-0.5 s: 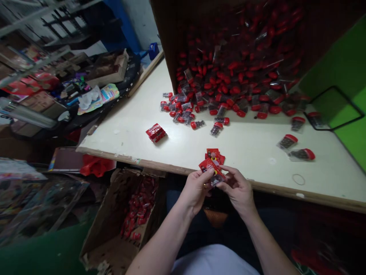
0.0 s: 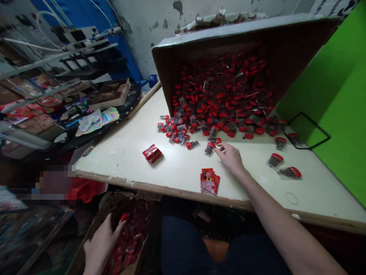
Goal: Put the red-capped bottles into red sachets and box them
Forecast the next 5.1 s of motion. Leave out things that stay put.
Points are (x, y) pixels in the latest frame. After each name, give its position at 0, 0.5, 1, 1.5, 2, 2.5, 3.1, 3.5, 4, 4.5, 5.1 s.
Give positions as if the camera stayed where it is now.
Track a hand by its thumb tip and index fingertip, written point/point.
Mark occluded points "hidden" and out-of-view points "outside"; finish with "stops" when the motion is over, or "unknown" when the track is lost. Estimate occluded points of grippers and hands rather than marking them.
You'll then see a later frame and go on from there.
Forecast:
red-capped bottle: (210, 148) (225, 153) (221, 186) (222, 185) (213, 189) (213, 192) (212, 195) (210, 197) (208, 197) (209, 200) (209, 201)
red printed sachet: (210, 183) (210, 183) (206, 181) (196, 174) (199, 177) (202, 178) (206, 178) (203, 178) (203, 179) (201, 180) (202, 184)
left hand: (126, 216)/(120, 214) (210, 179)/(204, 180) (202, 179)/(204, 187) (200, 174)/(195, 183) (201, 176)/(203, 179) (207, 181)/(209, 185) (208, 184)/(212, 185) (207, 184)/(210, 185) (207, 186)/(210, 190) (208, 187)/(210, 189) (193, 178)/(195, 182)
right hand: (216, 150)/(218, 147) (221, 158)/(224, 157) (215, 188)/(217, 186) (221, 194)/(222, 186) (212, 198)/(214, 191) (211, 199)/(211, 191) (211, 199)/(208, 194) (209, 199)/(213, 194) (210, 198)/(209, 196) (209, 201)/(210, 194) (210, 202)/(210, 196)

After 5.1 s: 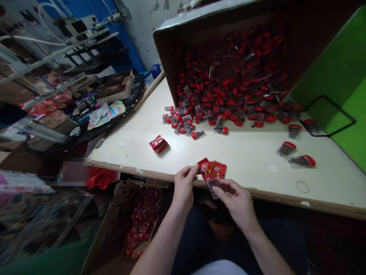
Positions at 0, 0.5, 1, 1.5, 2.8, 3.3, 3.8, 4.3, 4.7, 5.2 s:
red printed sachet: (207, 172) (204, 168) (205, 168) (202, 169) (204, 175) (205, 177) (186, 183) hidden hidden hidden
red-capped bottle: (287, 149) (287, 149) (287, 149) (287, 149) (287, 149) (287, 149) (287, 149) (276, 144) (241, 169) (237, 169)
left hand: (198, 166)/(200, 169) (208, 171)/(209, 173) (211, 174)/(212, 176) (208, 174)/(211, 177) (206, 176)/(213, 182) (209, 180)/(216, 185) (188, 184)/(192, 185) (136, 199)/(133, 199) (218, 168)/(210, 169) (208, 165)/(210, 171)
right hand: (215, 188)/(215, 182) (213, 187)/(215, 181) (214, 186)/(217, 182) (210, 188)/(213, 183) (213, 191)/(217, 175) (212, 189)/(218, 174) (212, 182)/(214, 169) (268, 145)/(276, 137) (237, 168)/(240, 159) (235, 165)/(236, 158)

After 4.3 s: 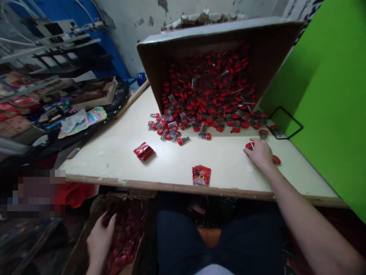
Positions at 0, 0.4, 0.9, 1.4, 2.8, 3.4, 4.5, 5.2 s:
red-capped bottle: (250, 147) (222, 171) (218, 171) (207, 172) (206, 172) (208, 173) hidden (194, 173)
red printed sachet: (200, 176) (202, 175) (197, 174) (190, 172) (193, 175) (182, 172) (166, 160) (181, 161)
left hand: (117, 214)/(114, 215) (202, 172)/(196, 174) (193, 169)/(195, 176) (186, 169)/(189, 176) (192, 174)/(192, 168) (174, 171)/(174, 172) (155, 164)/(158, 163) (177, 159)/(179, 159)
right hand: (244, 148)/(250, 141) (219, 170)/(221, 162) (217, 168)/(218, 161) (204, 170)/(206, 167) (202, 167)/(203, 168) (206, 169)/(207, 164) unknown

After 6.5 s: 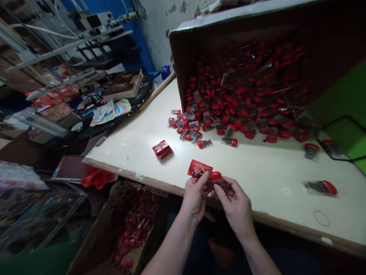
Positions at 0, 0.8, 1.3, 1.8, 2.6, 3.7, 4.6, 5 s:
red-capped bottle: (217, 180) (218, 187) (215, 192) hidden hidden hidden hidden hidden
red printed sachet: (200, 171) (206, 174) (207, 179) (209, 184) (122, 221) hidden hidden hidden
red-capped bottle: (321, 187) (321, 187) (321, 187) (321, 187) (322, 184) hidden (236, 197) (226, 192)
red printed sachet: hidden hidden hidden hidden (217, 187) (229, 184) (205, 170) (207, 172)
left hand: (208, 172)/(212, 175) (215, 180)/(216, 179) (213, 183)/(219, 184) (218, 193)/(224, 192) (131, 216)/(125, 222) (214, 190)/(216, 182) (207, 172)/(206, 177) (210, 171)/(211, 177)
right hand: (217, 187)/(218, 179) (214, 191)/(218, 180) (217, 200)/(222, 181) (216, 196)/(220, 179) (306, 175)/(330, 179) unknown

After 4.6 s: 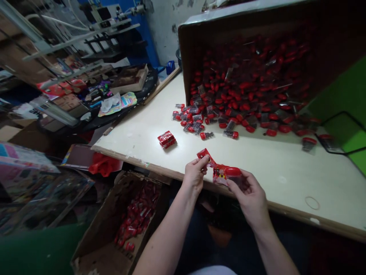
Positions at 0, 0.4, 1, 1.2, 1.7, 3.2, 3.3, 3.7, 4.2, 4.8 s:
red-capped bottle: (234, 177) (226, 172) (225, 173) (222, 174) (223, 172) (221, 174) (220, 174) (211, 173) hidden hidden
red printed sachet: (206, 159) (208, 160) (206, 160) (209, 160) (210, 160) (208, 166) (208, 166) (202, 166) (210, 170) (194, 171)
left hand: (209, 156)/(207, 161) (211, 154)/(212, 161) (210, 160)/(210, 165) (212, 161)/(213, 166) (218, 163)/(220, 165) (214, 169)/(219, 173) (214, 169)/(219, 173) (207, 164)/(210, 169) (215, 174)/(218, 179) (202, 172)/(205, 176)
right hand: (228, 181)/(233, 171) (220, 177)/(225, 166) (222, 176)/(220, 170) (217, 177)/(217, 169) (217, 177)/(219, 167) (211, 178)/(217, 165) (212, 177)/(217, 165) (211, 186)/(215, 167) (218, 182)/(220, 171) (223, 168)/(220, 162)

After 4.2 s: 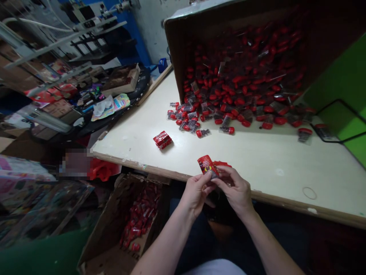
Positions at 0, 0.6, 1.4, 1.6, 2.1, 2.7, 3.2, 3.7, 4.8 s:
red printed sachet: (208, 168) (193, 168) (204, 159) (208, 163) (207, 168) (210, 169) (212, 171) (212, 175) (217, 176)
left hand: (211, 173)/(215, 177) (198, 172)/(202, 175) (191, 166)/(201, 174) (193, 170)/(199, 170) (202, 174)/(204, 171) (205, 177)/(206, 174) (208, 178)/(206, 176) (206, 180)/(208, 181) (208, 187)/(210, 181)
right hand: (215, 180)/(217, 168) (219, 166)/(216, 160) (203, 154)/(203, 156) (208, 157)/(207, 156) (210, 163)/(208, 160) (213, 162)/(212, 164) (217, 165)/(212, 164) (214, 169)/(212, 168) (221, 175)/(220, 167)

